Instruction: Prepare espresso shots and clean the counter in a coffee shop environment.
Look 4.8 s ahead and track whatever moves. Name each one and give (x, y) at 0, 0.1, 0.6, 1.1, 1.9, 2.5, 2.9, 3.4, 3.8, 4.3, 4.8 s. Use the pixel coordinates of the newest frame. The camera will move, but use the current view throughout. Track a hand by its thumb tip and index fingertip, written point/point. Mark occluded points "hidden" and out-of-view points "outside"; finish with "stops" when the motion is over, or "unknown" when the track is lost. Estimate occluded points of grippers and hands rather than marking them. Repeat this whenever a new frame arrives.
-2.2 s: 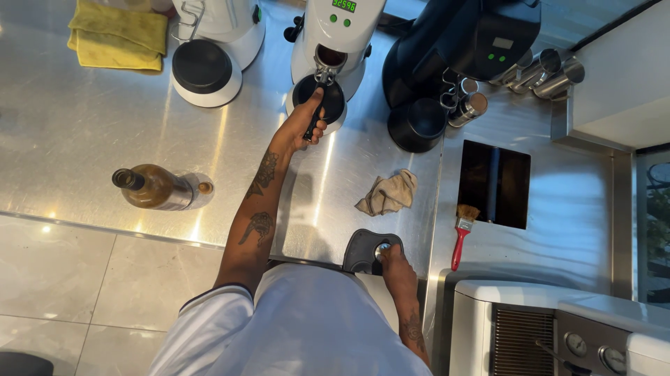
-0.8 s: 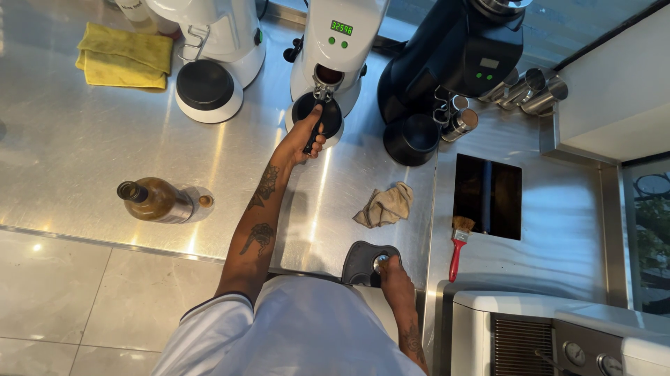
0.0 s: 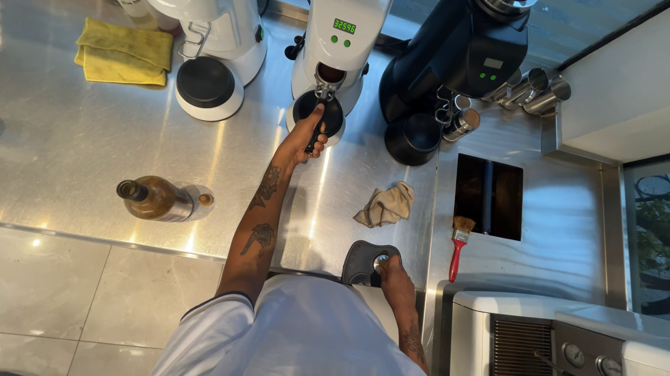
portafilter with black handle: (323, 99) (323, 99) (323, 99) (323, 99) (321, 99) (297, 105) (316, 177) (367, 233) (371, 238) stops
metal tamper with wooden handle: (382, 261) (382, 261) (382, 261) (382, 261) (382, 261) (382, 261) (382, 261) (382, 261) (382, 261) (382, 263) (436, 253)
left hand: (322, 102)/(320, 128) (322, 102)/(320, 128) (322, 102)/(320, 127) (322, 101)/(320, 127) (320, 103)/(319, 128) (295, 113)/(296, 138) (307, 185)/(299, 207) (353, 240)/(336, 255) (357, 246)/(339, 260) (359, 247)/(341, 261) (363, 246)/(347, 262)
right hand: (382, 269)/(389, 271) (382, 270)/(389, 270) (382, 269)/(389, 270) (382, 269)/(388, 270) (381, 269)/(389, 270) (375, 269)/(389, 258) (421, 242)/(418, 231) (464, 223)/(428, 175) (473, 229)/(433, 178) (373, 258)/(389, 256) (441, 248)/(438, 253)

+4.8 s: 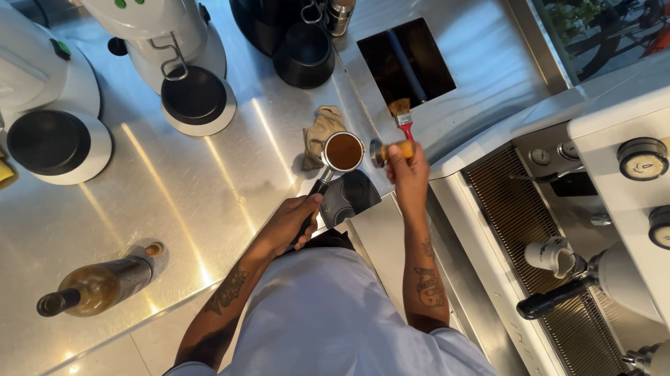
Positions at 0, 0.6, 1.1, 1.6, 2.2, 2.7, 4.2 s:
portafilter with black handle: (326, 179) (323, 174) (324, 172) (322, 169) (312, 174) (300, 190) outside
metal tamper with wooden handle: (390, 153) (366, 138) (354, 139) (347, 140) (362, 147) (355, 189) (422, 236)
left hand: (321, 194)/(317, 217) (320, 189)/(315, 213) (319, 187)/(315, 210) (318, 184)/(313, 210) (306, 190)/(302, 213) (292, 210)/(286, 234) outside
right hand: (390, 147)/(390, 153) (362, 130)/(369, 133) (345, 135)/(360, 134) (333, 143)/(354, 137) (351, 145)/(367, 147) (348, 191)/(362, 187) outside

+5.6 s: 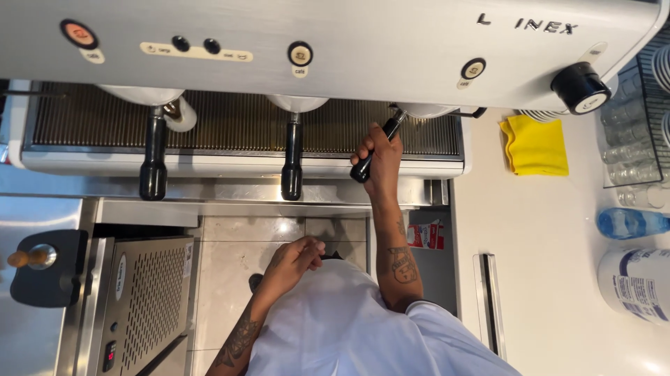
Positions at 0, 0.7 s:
portafilter with black handle: (394, 124) (416, 139)
left hand: (320, 243)/(321, 257) (422, 203)/(398, 149)
right hand: (373, 123)/(375, 135) (400, 145)/(403, 157)

